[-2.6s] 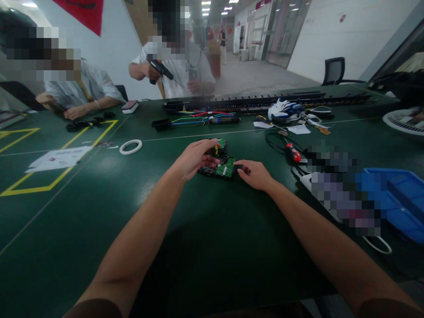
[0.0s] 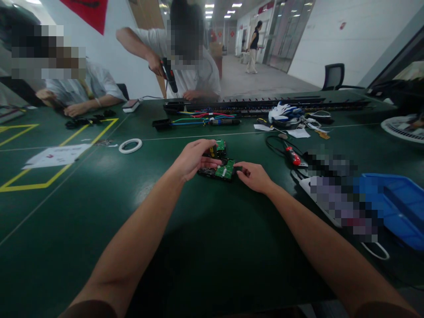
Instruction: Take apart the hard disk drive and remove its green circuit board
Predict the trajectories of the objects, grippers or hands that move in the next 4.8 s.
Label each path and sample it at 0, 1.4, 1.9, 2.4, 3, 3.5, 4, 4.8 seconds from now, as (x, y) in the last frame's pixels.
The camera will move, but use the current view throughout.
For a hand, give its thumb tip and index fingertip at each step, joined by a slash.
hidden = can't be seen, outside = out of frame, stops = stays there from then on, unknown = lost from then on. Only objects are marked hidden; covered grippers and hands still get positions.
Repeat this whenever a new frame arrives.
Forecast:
left hand: (216, 140)/(218, 144) (221, 146)/(219, 148) (220, 150)/(218, 145) (220, 149)/(217, 145) (220, 148)/(218, 145) (222, 150)/(220, 146) (221, 150)/(219, 146) (216, 155)/(214, 154)
right hand: (238, 172)/(233, 166) (238, 172)/(233, 166) (245, 166)/(242, 162) (244, 167)/(242, 167) (245, 167)/(245, 168) (229, 173)/(228, 174) (227, 175)/(227, 176) (234, 164)/(234, 155)

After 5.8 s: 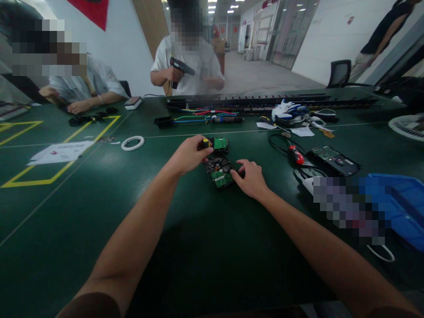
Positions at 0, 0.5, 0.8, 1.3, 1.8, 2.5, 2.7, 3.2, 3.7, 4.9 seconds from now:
black and yellow screwdriver: (205, 143) (205, 143) (206, 143) (202, 143) (197, 140) (200, 143) (201, 144) (201, 144) stops
left hand: (214, 151)/(212, 149) (214, 150)/(212, 148) (214, 148)/(212, 146) (212, 147)/(211, 143) (209, 146)/(208, 141) (212, 151)/(211, 148) (212, 151)/(211, 148) (213, 152)/(212, 149) (211, 151)/(210, 149) (210, 150)/(208, 147)
right hand: (232, 170)/(236, 162) (230, 171)/(233, 163) (230, 171)/(233, 163) (228, 173)/(231, 163) (223, 186)/(216, 175) (226, 185)/(217, 176) stops

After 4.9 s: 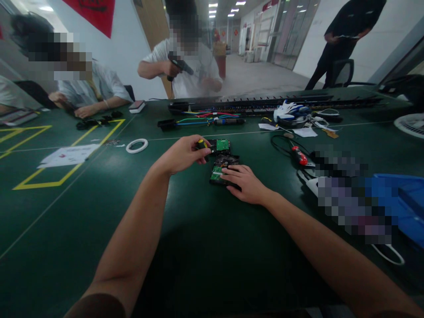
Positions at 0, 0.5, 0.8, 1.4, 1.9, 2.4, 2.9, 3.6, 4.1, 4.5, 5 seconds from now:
black and yellow screwdriver: (201, 145) (203, 145) (203, 145) (201, 144) (201, 145) (203, 145) (205, 146) (207, 150) stops
left hand: (213, 152)/(211, 149) (214, 152)/(213, 150) (215, 152)/(213, 150) (215, 150)/(213, 150) (214, 149)/(212, 150) (215, 152)/(211, 150) (211, 153)/(216, 143) (213, 144)/(213, 140) (213, 141)/(213, 142) (216, 143)/(214, 144) (212, 140)/(213, 142)

